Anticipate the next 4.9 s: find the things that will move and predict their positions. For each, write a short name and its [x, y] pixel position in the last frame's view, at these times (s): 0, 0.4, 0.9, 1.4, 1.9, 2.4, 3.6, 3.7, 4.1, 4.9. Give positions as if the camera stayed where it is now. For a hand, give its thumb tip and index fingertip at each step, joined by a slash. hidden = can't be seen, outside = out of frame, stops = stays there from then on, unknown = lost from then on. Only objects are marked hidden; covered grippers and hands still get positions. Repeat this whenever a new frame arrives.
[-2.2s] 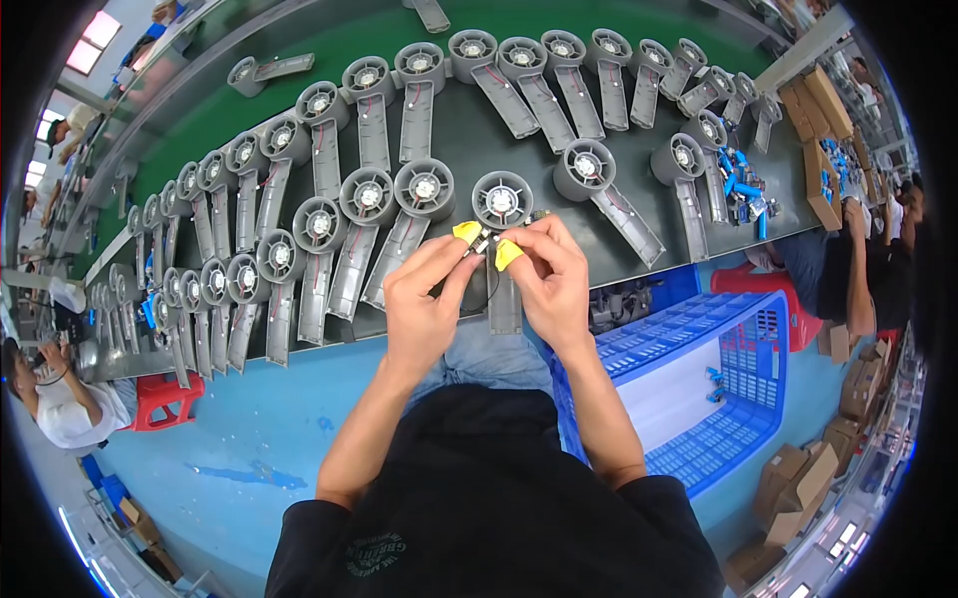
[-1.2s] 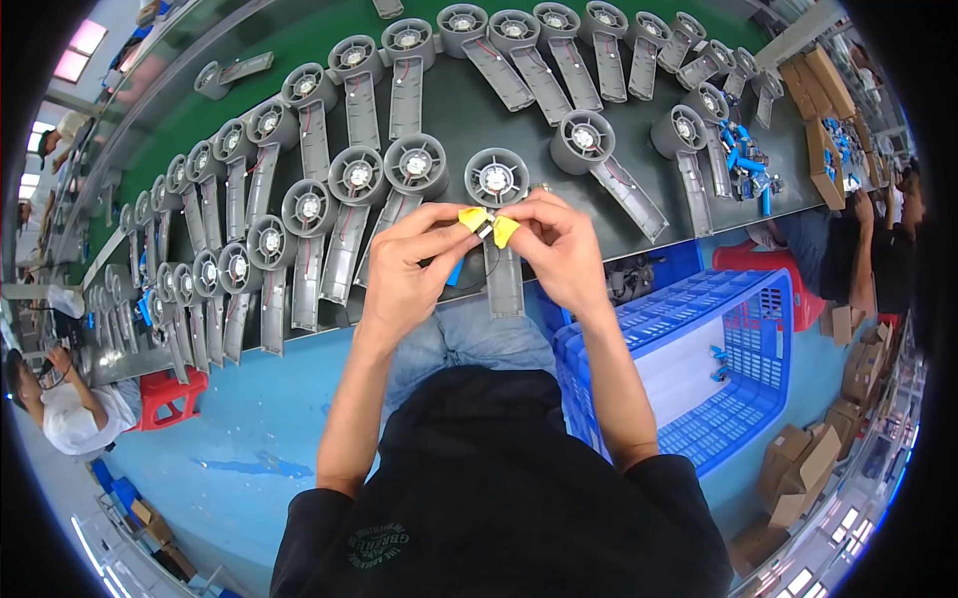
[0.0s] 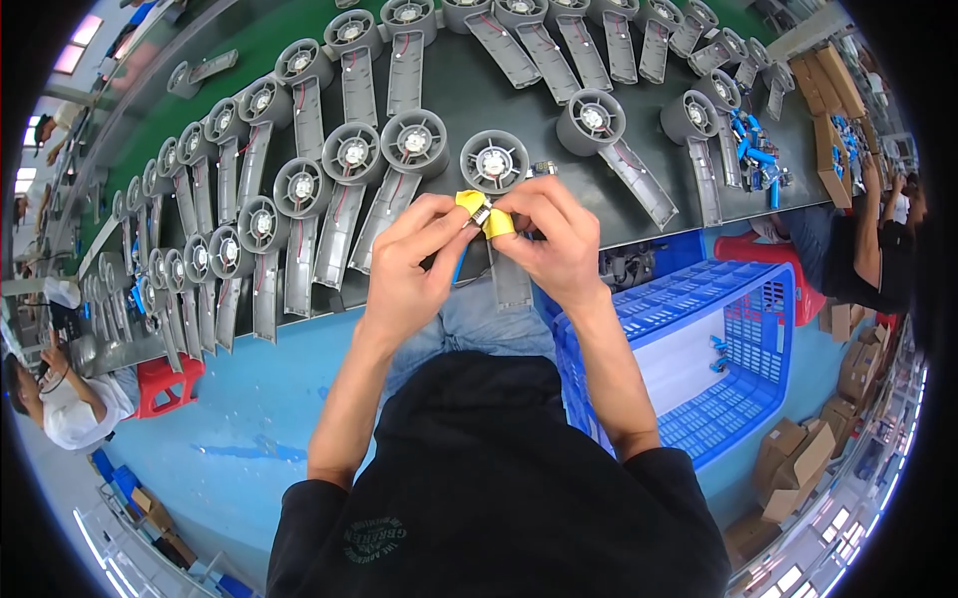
gray fan housing: [501, 205] [501, 205] [501, 205] [501, 205] [501, 205] [501, 205] outside outside stops
gray fan housing: outside outside outside outside outside outside outside [101, 113] [105, 82] [454, 236]
blue battery with wired circuit board: [464, 250] [465, 251] [458, 254] [457, 256] [460, 256] [464, 254] outside outside stops
left hand: [466, 233]/[468, 213] [471, 230]/[477, 211] [467, 232]/[470, 209] [470, 227]/[475, 208] [470, 233]/[479, 212] [471, 223]/[478, 205] [160, 95]/[125, 130] [165, 108]/[129, 140] [168, 99]/[135, 114] [458, 304]/[412, 223]
right hand: [497, 224]/[503, 205] [509, 225]/[506, 210] [500, 223]/[503, 205] [501, 219]/[506, 203] [503, 223]/[506, 205] [507, 230]/[510, 209] outside outside [247, 40]/[258, 46] [580, 282]/[574, 283]

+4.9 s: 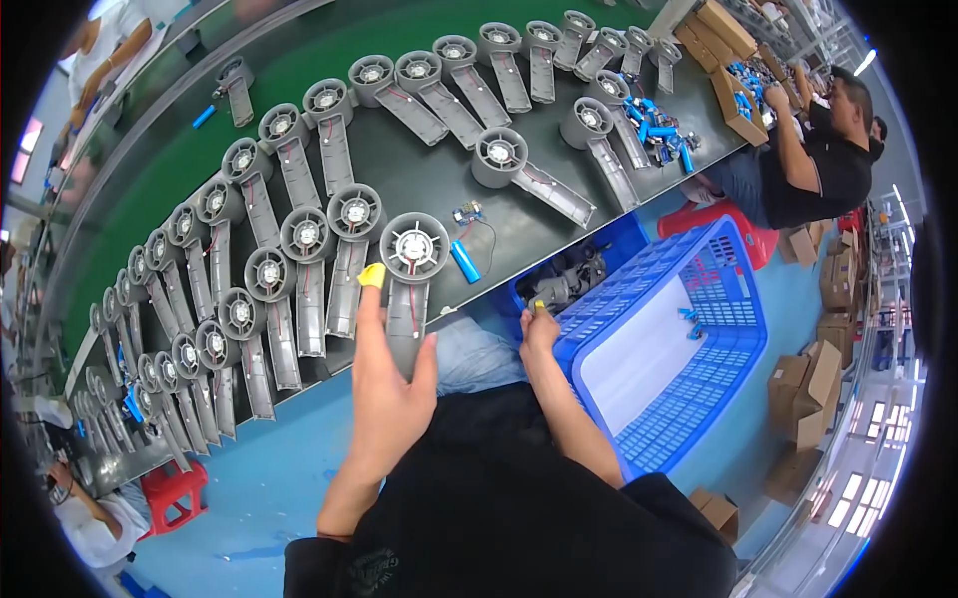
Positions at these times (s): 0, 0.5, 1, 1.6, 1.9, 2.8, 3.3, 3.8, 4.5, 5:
gray fan housing: [409, 284] [415, 250] [409, 259] [409, 259] [409, 259] [409, 259] [409, 259] [409, 259] [409, 259] [367, 151]
blue battery with wired circuit board: [467, 248] [467, 248] [464, 246] [473, 275] [458, 275] [409, 277] [413, 277] [411, 276] [413, 276] [357, 161]
left hand: [426, 341]/[370, 281] [453, 292]/[391, 254] [429, 301]/[406, 263] [436, 300]/[428, 281] [432, 285]/[427, 271] [409, 296]/[400, 276] [411, 296]/[408, 275] [408, 295]/[407, 275] [406, 288]/[411, 266] [362, 182]/[361, 164]
right hand: [538, 302]/[533, 304] [530, 266]/[523, 248] [508, 236]/[511, 213] [488, 277]/[471, 252] [468, 282]/[455, 259] [436, 282]/[429, 264] [441, 281]/[436, 264] [437, 278]/[433, 261] [441, 273]/[435, 256] [450, 197]/[445, 184]

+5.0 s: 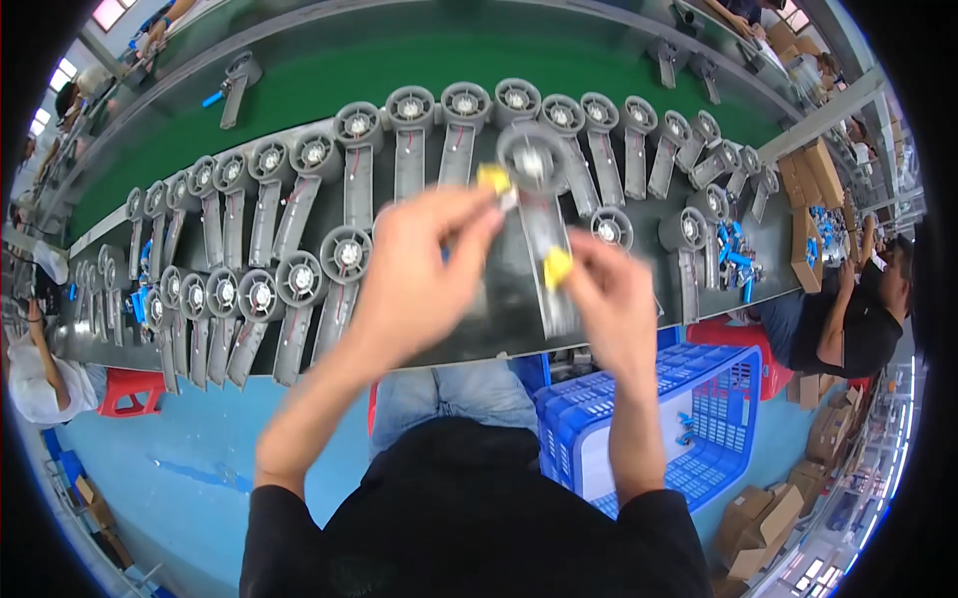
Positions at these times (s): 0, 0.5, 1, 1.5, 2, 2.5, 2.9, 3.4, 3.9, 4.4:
gray fan housing: [542, 209] [423, 31] [392, 29] stops
gray fan housing: [666, 63] [666, 63] [654, 49] [622, 94] [541, 292] stops
blue battery with wired circuit board: [506, 199] [390, 57] [347, 56] stops
blue battery with wired circuit board: hidden hidden hidden hidden hidden [763, 268] [713, 282] [486, 312] [530, 294] [495, 293]
left hand: [490, 213]/[492, 191] [377, 48]/[374, 41] [349, 83]/[349, 72] [502, 98]/[483, 82] [515, 282]/[529, 210] [516, 283]/[533, 249] [565, 279]/[576, 243] [508, 325]/[515, 286] [545, 298]/[545, 285] [495, 307]/[493, 279]
right hand: [556, 257]/[552, 239] [452, 43]/[464, 52] [640, 70]/[663, 82] [630, 125]/[629, 133] [654, 307]/[666, 272] [762, 266]/[778, 257] [779, 276]/[763, 222] [607, 312]/[593, 279] [558, 313]/[556, 292] [539, 301]/[531, 281]

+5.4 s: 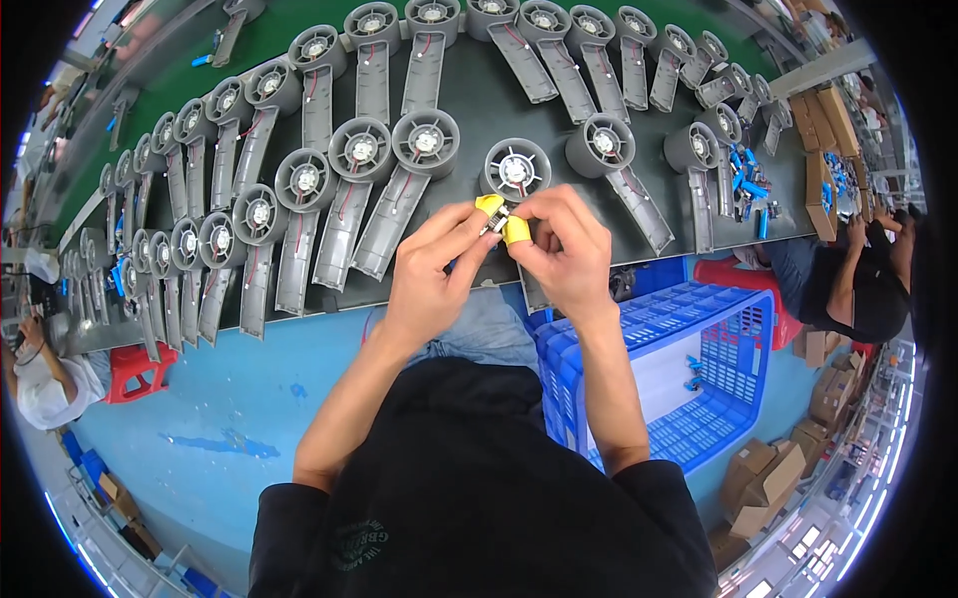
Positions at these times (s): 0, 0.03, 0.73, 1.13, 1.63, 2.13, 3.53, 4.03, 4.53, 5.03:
gray fan housing: [524, 212] [524, 212] [524, 212] [524, 212] [553, 67] outside outside stops
gray fan housing: outside outside outside outside outside outside [545, 211] [570, 215] stops
blue battery with wired circuit board: [495, 224] [497, 225] [490, 239] [491, 238] [496, 59] outside outside stops
blue battery with wired circuit board: hidden hidden hidden hidden hidden hidden [755, 214] [587, 277] [550, 232] [528, 220]
left hand: [488, 239]/[487, 211] [489, 239]/[488, 212] [486, 242]/[492, 218] [486, 239]/[492, 213] [487, 83]/[489, 62] outside [535, 195]/[512, 131] [568, 236]/[585, 214] [557, 254]/[548, 232] [540, 231]/[530, 219]
right hand: [517, 235]/[522, 214] [517, 236]/[521, 214] [517, 233]/[521, 215] [524, 231]/[525, 207] [569, 119]/[565, 113] outside [757, 216]/[764, 217] [592, 318]/[601, 283] [590, 256]/[583, 230] [554, 226]/[548, 198]

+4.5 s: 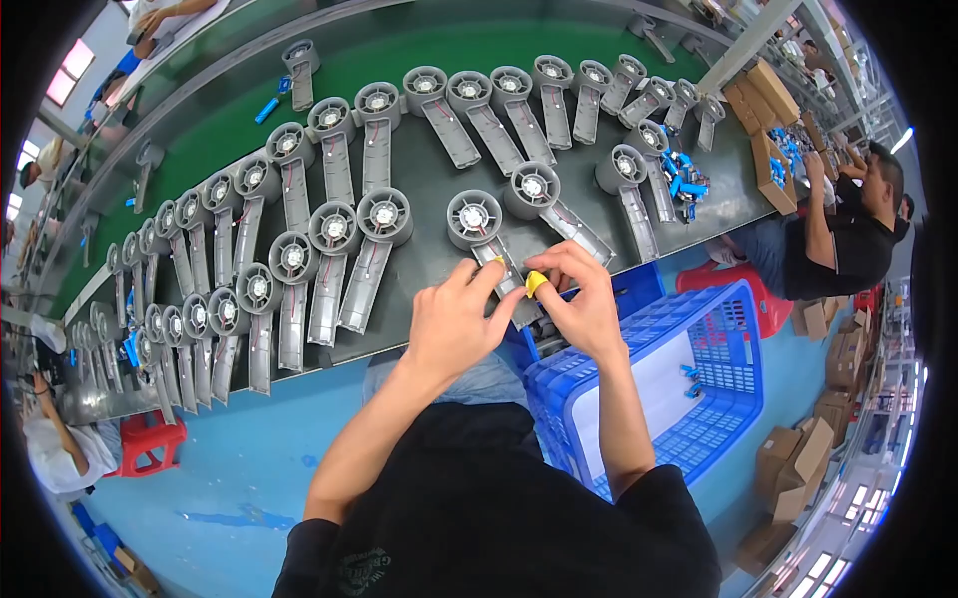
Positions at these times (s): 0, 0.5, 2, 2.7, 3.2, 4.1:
blue battery with wired circuit board: [500, 272] [480, 266] [444, 275] [452, 299] stops
left hand: [510, 290]/[499, 273] [491, 273]/[481, 264] [453, 270]/[447, 260] [450, 284]/[449, 263] stops
right hand: [542, 286]/[531, 265] [505, 267]/[494, 244] [474, 279]/[473, 261] stops

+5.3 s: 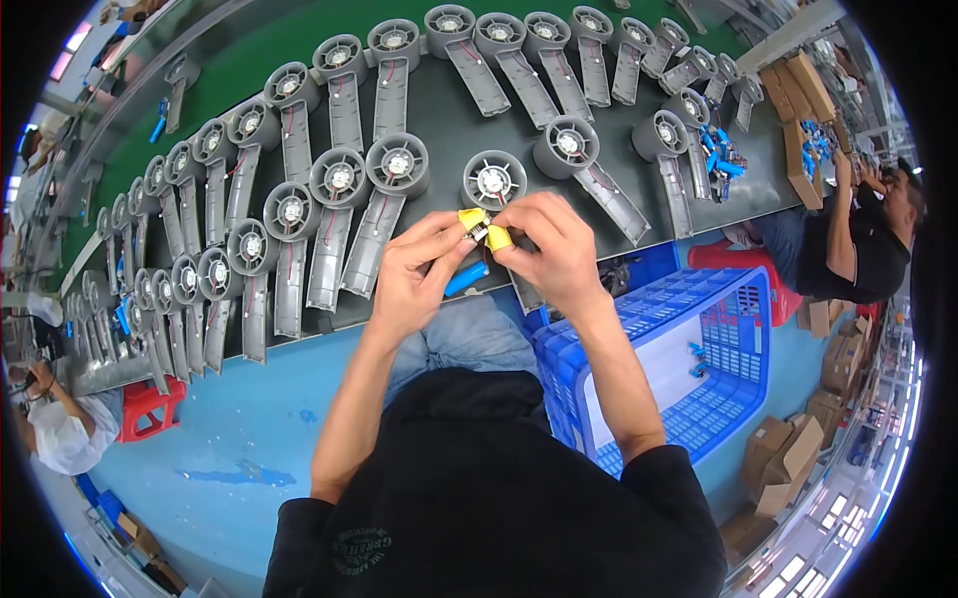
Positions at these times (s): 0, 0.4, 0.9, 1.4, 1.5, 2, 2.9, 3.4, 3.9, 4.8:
gray fan housing: [506, 221] [506, 221] [506, 221] [506, 221] [506, 221] [507, 214] outside outside stops
blue battery with wired circuit board: [470, 268] [474, 266] [467, 270] [467, 271] [469, 271] [486, 268] [335, 8] [314, 18] stops
large blue perforated plastic crate: [660, 371] [660, 371] [660, 371] [660, 371] [660, 371] [660, 371] [660, 371] [660, 371] [673, 388] [694, 416]
left hand: [467, 244]/[476, 221] [465, 247]/[468, 225] [472, 236]/[476, 227] [475, 239]/[480, 225] [473, 238]/[478, 224] [510, 280]/[494, 237] outside [498, 55]/[451, 62] [612, 360]/[623, 325] [478, 111]/[451, 101]
right hand: [500, 244]/[504, 222] [501, 248]/[503, 231] [500, 244]/[501, 229] [499, 243]/[498, 227] [500, 242]/[498, 226] [532, 262]/[538, 236] outside [615, 231]/[644, 195] [653, 472]/[668, 488] [594, 216]/[616, 161]

